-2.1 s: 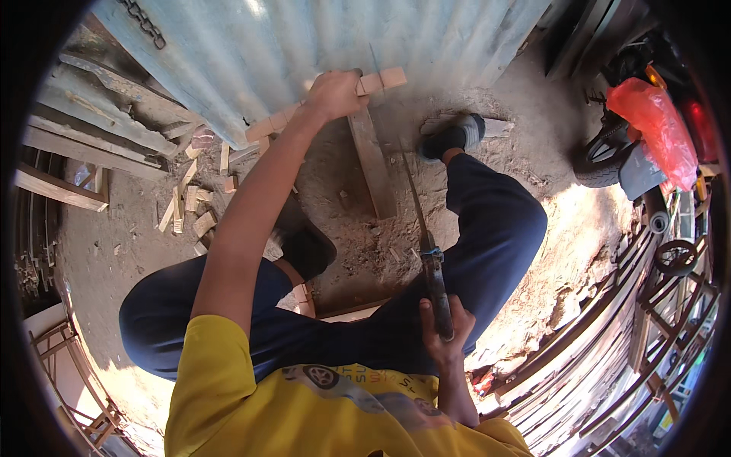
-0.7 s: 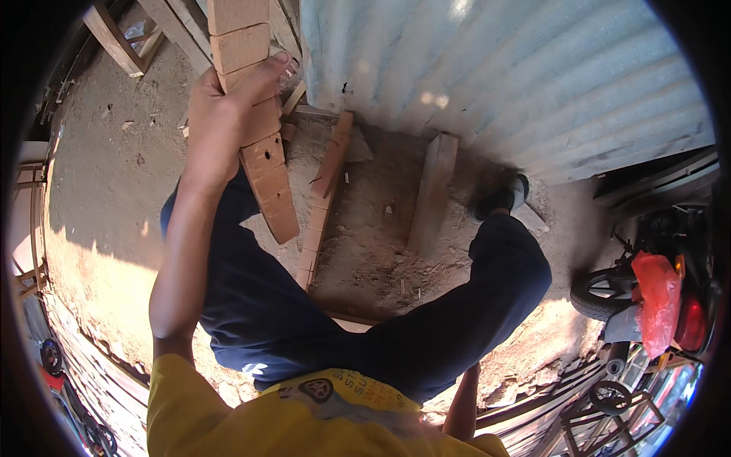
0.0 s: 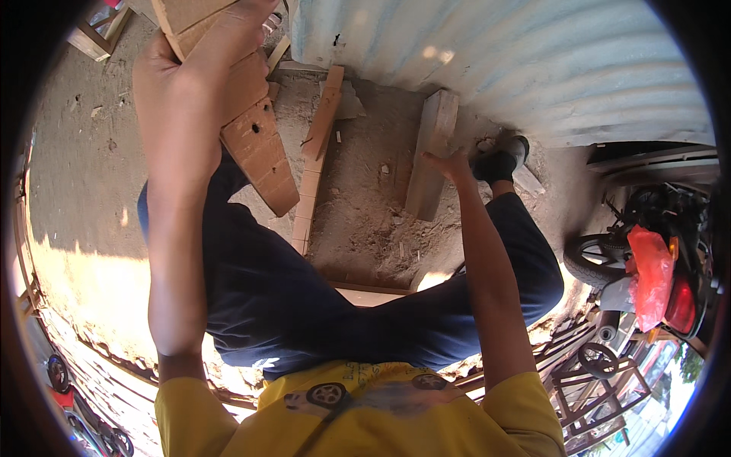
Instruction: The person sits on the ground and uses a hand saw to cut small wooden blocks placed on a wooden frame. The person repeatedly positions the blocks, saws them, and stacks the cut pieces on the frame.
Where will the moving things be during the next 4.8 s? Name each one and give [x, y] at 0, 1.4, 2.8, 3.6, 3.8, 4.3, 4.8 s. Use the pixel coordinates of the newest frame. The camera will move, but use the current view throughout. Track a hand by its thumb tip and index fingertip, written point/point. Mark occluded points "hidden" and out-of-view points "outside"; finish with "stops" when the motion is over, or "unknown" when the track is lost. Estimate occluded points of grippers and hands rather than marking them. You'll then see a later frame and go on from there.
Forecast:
short wooden strip with saw cuts: [234, 103] [216, 112] [218, 104] [443, 170] [441, 177] [441, 184] [441, 184]
thick gray-brown wooden beam: [432, 154] [430, 195] stops
long notched timber with attached block: [314, 158] [314, 158] [314, 158] [311, 168] [305, 168] [306, 170] [284, 162]
flat gray stone: [348, 102] [348, 102] [348, 102] [348, 102] [348, 102] [346, 105] [320, 102]
left hand: [259, 4]/[247, 22] [230, 33]/[235, 40] [249, 63]/[242, 74] [351, 119]/[317, 91] [323, 136]/[294, 120] [319, 142]/[300, 138] [295, 143]/[268, 147]
right hand: [425, 155]/[459, 143] [399, 200]/[433, 184] [295, 120]/[329, 117] [436, 189]/[449, 177] [436, 192]/[453, 185] [343, 115]/[361, 115] [334, 112]/[335, 118]

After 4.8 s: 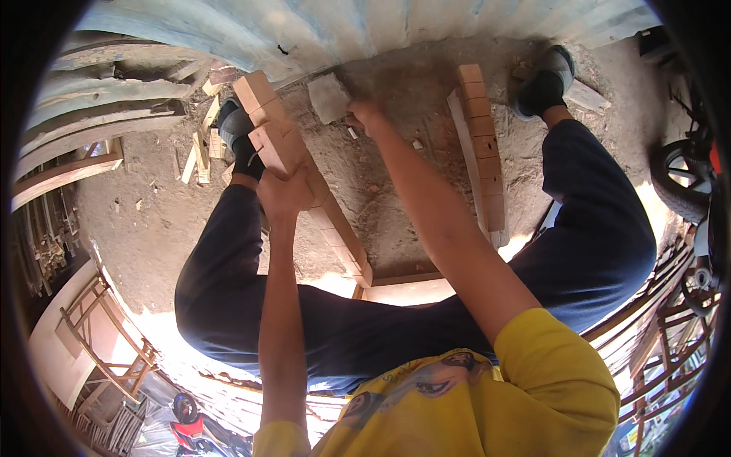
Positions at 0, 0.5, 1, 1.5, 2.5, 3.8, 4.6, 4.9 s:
short wooden strip with saw cuts: [484, 146] [484, 146] [484, 146] [484, 146] [484, 146] [486, 145] [489, 204] [446, 166]
long notched timber with attached block: [311, 183] [305, 186] [314, 185] [310, 187] [338, 177] [341, 177] [340, 170] [335, 176]
flat gray stone: [329, 98] [335, 112] [353, 180] [349, 188] [356, 184] [356, 175] [356, 175] hidden
left hand: [308, 165]/[286, 178] [309, 176]/[288, 190] [310, 170]/[291, 180] [307, 165]/[289, 173] [336, 171]/[320, 172] [350, 171]/[325, 165] [350, 164]/[322, 164] [338, 151]/[313, 162]
right hand: [348, 102]/[354, 105] [355, 127]/[358, 134] [375, 195]/[383, 197] [374, 195]/[381, 195] [368, 194]/[373, 190] [485, 154]/[494, 148] [444, 246]/[455, 206] [432, 180]/[437, 172]

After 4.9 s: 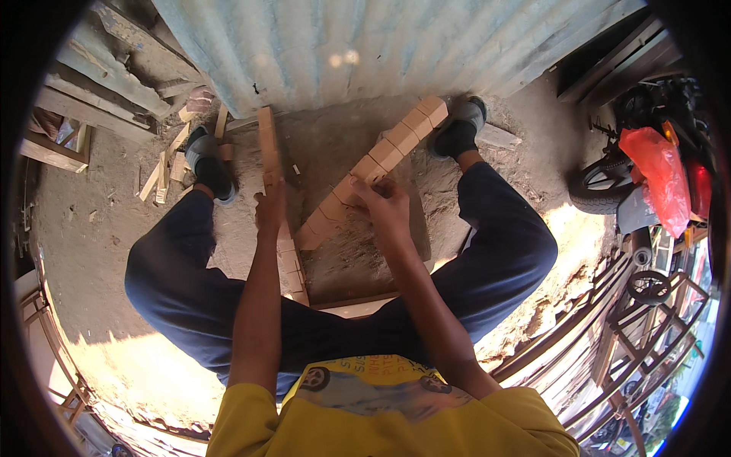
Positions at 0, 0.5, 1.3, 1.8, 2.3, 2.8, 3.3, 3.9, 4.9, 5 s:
short wooden strip with saw cuts: [369, 171] [338, 193] [336, 194] [342, 195] [335, 194] [334, 189] [332, 188] [336, 186] stops
left hand: [284, 182]/[260, 194] [245, 175]/[255, 190] [285, 187]/[277, 203] [304, 202]/[270, 191] [286, 210]/[259, 203] [286, 216]/[258, 202] [284, 216]/[257, 199] [295, 208]/[264, 186] [294, 220]/[275, 213] [296, 221]/[277, 216]
right hand: [359, 183]/[363, 183] [326, 185]/[332, 196] [330, 182]/[331, 190] [334, 185]/[335, 187] [328, 186]/[328, 188] [326, 182]/[328, 185] [326, 179]/[326, 183] [328, 177]/[330, 184] [328, 187]/[328, 189] [341, 200]/[344, 198]

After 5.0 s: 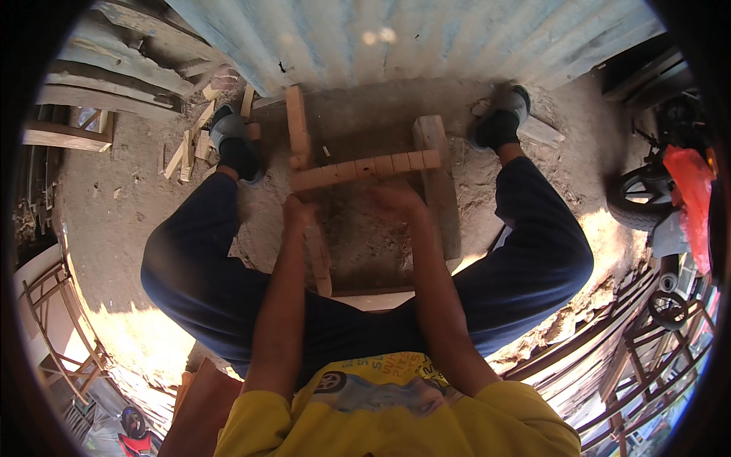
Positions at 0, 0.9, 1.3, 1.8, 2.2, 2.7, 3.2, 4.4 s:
thick gray-brown wooden beam: [439, 186] [431, 185] [421, 188] [422, 187] [421, 187] [425, 187] [426, 187] [466, 195]
left hand: [321, 205]/[302, 199] [367, 172]/[372, 164] [369, 174]/[371, 162] [381, 178]/[378, 153] [374, 176]/[376, 151] [375, 177]/[375, 155] [371, 178]/[370, 153] unknown
right hand: [369, 187]/[372, 184] [420, 192]/[446, 182] [411, 196]/[436, 182] [408, 197]/[436, 182] [410, 197]/[436, 179] [414, 198]/[441, 179] [419, 198]/[440, 178] [468, 289]/[474, 279]

